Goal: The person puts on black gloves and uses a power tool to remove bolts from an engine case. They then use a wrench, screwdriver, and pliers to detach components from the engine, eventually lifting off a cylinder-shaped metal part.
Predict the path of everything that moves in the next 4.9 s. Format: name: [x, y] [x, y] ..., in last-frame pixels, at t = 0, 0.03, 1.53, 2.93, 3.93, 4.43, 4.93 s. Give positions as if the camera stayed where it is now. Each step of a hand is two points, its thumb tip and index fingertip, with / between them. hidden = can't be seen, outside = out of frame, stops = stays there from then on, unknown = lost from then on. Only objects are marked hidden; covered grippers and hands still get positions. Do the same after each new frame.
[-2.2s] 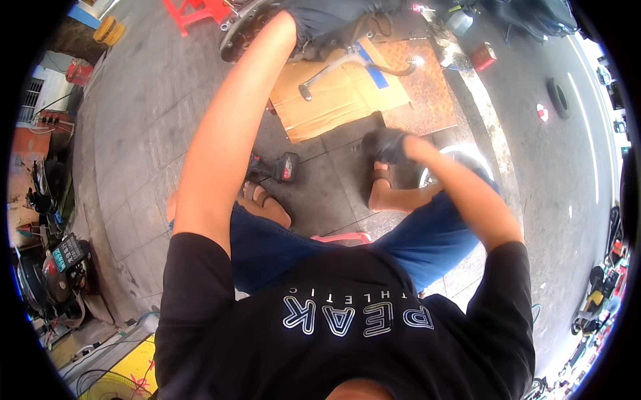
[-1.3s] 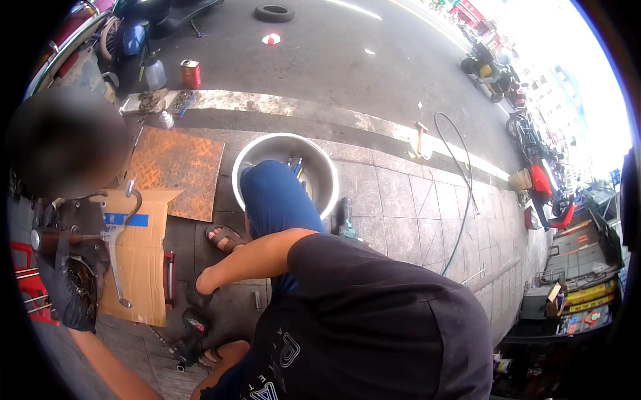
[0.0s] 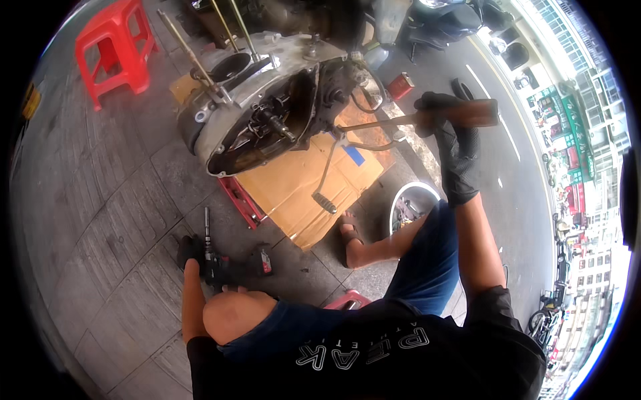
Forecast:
steel socket extension bar: [207, 224] [207, 224] [447, 66] [490, 115] [584, 132] [533, 173] [502, 155]
left hand: [203, 244]/[196, 246] [203, 246]/[197, 247] [481, 90]/[471, 52] [419, 85]/[412, 79] [407, 123]/[412, 107] [431, 120]/[432, 104] [413, 101]/[410, 85]
right hand: [432, 118]/[429, 98] [433, 118]/[428, 98] [366, 86]/[356, 63] [494, 128]/[479, 83] [557, 177]/[563, 121] [518, 184]/[535, 147] [493, 175]/[494, 137]

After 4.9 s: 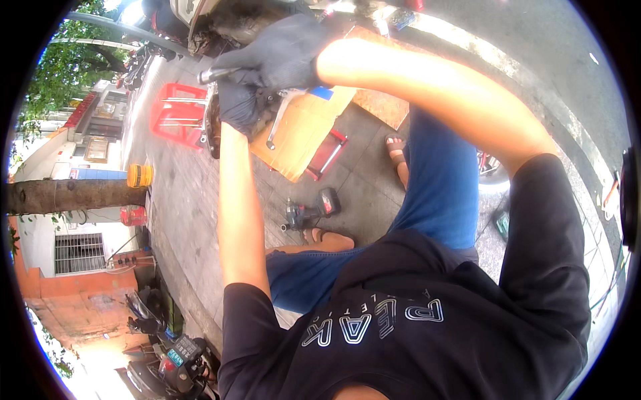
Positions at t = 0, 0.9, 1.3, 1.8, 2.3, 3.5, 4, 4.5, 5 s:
wooden-handled screwdriver: hidden [217, 80] [233, 95] [229, 111] [249, 123] [283, 182] [298, 152] [317, 142] [324, 139]
metal gear shift lever: [286, 97] [286, 97] [286, 97] [285, 103] [283, 107] [290, 107] [283, 105] [292, 109] [294, 108]
steel socket extension bar: [220, 73] [194, 49] [313, 47] [302, 50] [300, 48] [323, 34] stops
left hand: [246, 63]/[245, 52] [248, 64]/[242, 54] [265, 118]/[260, 109] [276, 140]/[288, 132] [275, 142]/[285, 134] [275, 131]/[290, 141] [270, 130]/[281, 134] [278, 137]/[289, 139] [282, 146]/[287, 143]
right hand: [234, 85]/[214, 70] [212, 62]/[192, 52] [311, 53]/[322, 55] [299, 56]/[303, 69] [309, 50]/[312, 60] [307, 64]/[311, 67] [320, 77]/[310, 84] [309, 84]/[307, 92] [307, 82]/[305, 88]

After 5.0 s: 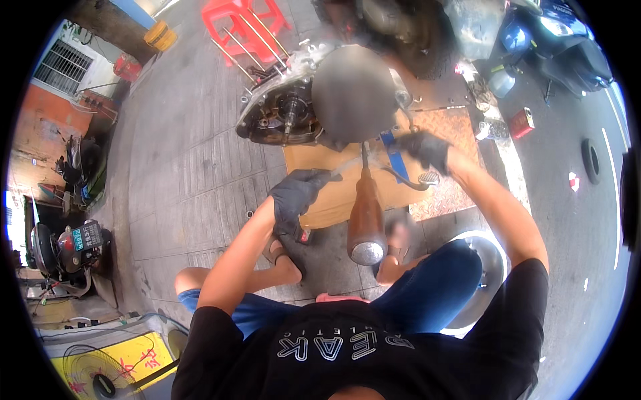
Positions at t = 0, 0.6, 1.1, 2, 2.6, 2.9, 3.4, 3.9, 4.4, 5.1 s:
wooden-handled screwdriver: [367, 210] [342, 206] [336, 215] [327, 238] [294, 237] [310, 256] [329, 278] stops
metal gear shift lever: [369, 155] [361, 156] [361, 168] [272, 165] [230, 157] [230, 214] [200, 197] [197, 188] [193, 204] [260, 199]
left hand: [325, 185]/[330, 177] [324, 177]/[331, 177] [319, 186]/[329, 191] [244, 209]/[255, 196] [204, 194]/[210, 177] [213, 217]/[213, 205] [175, 217]/[181, 207] [186, 206]/[193, 196] [211, 238]/[218, 227] [284, 254]/[292, 258]
right hand: [403, 142]/[393, 140] [399, 137]/[396, 143] [384, 162]/[380, 162] [465, 244]/[461, 244] [294, 247]/[293, 235] [353, 256]/[358, 252] [344, 253]/[353, 245] [346, 254]/[351, 256] [231, 188]/[231, 183] [273, 201]/[270, 190]

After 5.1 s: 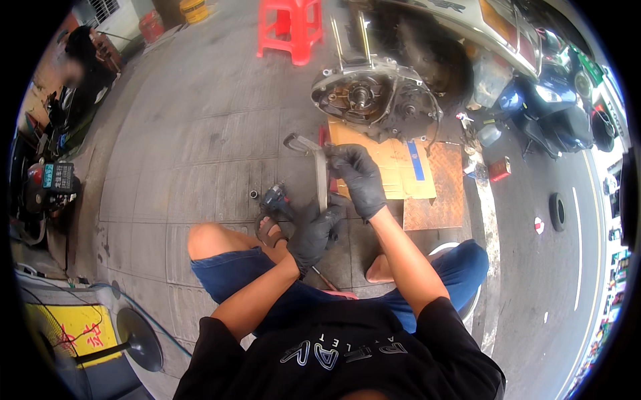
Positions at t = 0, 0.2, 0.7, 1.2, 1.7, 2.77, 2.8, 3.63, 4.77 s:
metal gear shift lever: [319, 158] [319, 160] [306, 162] [308, 159] [308, 164] [320, 169] [322, 169] [436, 202] [454, 121]
left hand: [341, 207]/[345, 214] [336, 210]/[338, 208] [319, 214]/[319, 207] [320, 214]/[319, 208] [318, 212]/[308, 215] [322, 218]/[314, 214] [323, 217]/[315, 212] [379, 228]/[381, 220] [305, 162]/[304, 154]
right hand: [336, 161]/[334, 152] [331, 163]/[330, 153] [316, 164]/[328, 169] [322, 162]/[318, 170] [327, 159]/[315, 168] [337, 171]/[320, 178] [338, 170]/[321, 177] [458, 198]/[446, 193] [445, 127]/[443, 127]

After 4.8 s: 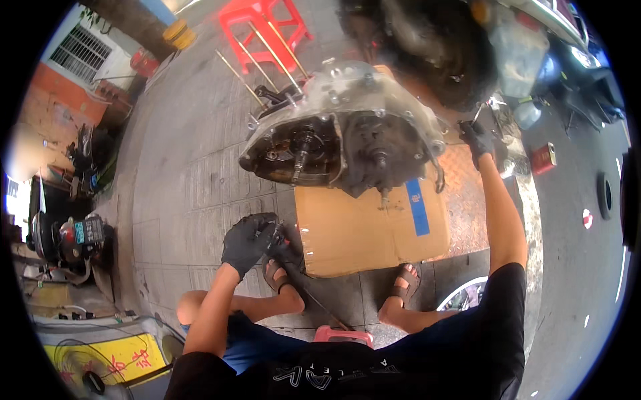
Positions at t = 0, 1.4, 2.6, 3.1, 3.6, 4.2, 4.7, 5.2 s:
metal gear shift lever: [478, 114] hidden hidden hidden hidden hidden hidden [430, 121]
engine crankcase with long studs: [340, 132] [340, 132] [332, 135] [338, 136] [327, 145] [302, 157] [313, 149] [321, 139]
cardboard sheet with blue stripe: [371, 225] [371, 225] [371, 225] [371, 225] [371, 225] [371, 225] [380, 203] [385, 211]
left hand: [270, 230]/[270, 218] [278, 183]/[285, 178] [248, 20]/[261, 16] [219, 41]/[230, 39] [192, 98]/[197, 83] [181, 131]/[182, 105] [204, 94]/[203, 72] [196, 91]/[201, 69]
right hand: [467, 125]/[464, 124] [471, 168]/[467, 157] [434, 133]/[430, 149] [431, 105]/[430, 119] [416, 81]/[415, 89] [416, 88]/[414, 97] [442, 191]/[443, 199] [411, 199]/[407, 199]

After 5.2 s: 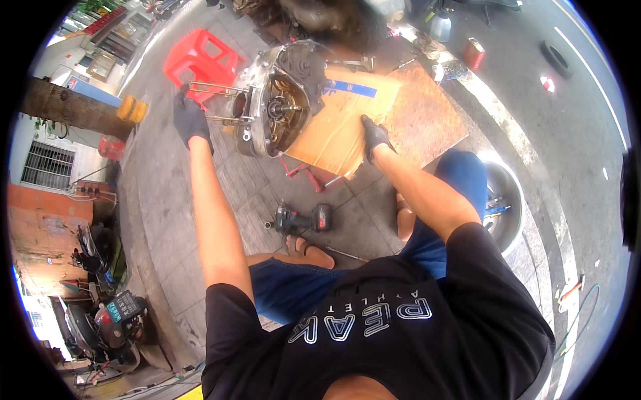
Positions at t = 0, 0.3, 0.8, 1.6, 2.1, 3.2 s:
engine crankcase with long studs: [279, 99] [283, 97] [284, 98] [272, 109] [264, 116] [282, 108]
cardboard sheet with blue stripe: [343, 122] [343, 127] [337, 133] [317, 158] stops
left hand: [189, 101]/[186, 89] [209, 81]/[196, 76] [222, 63]/[195, 65] [222, 105]/[196, 87] [206, 95]/[217, 77] [273, 139]/[261, 118]
right hand: [362, 115]/[363, 121] [356, 125]/[352, 131] [325, 146]/[319, 154] [336, 168]/[332, 181] [272, 90]/[274, 67] [335, 86]/[339, 103]

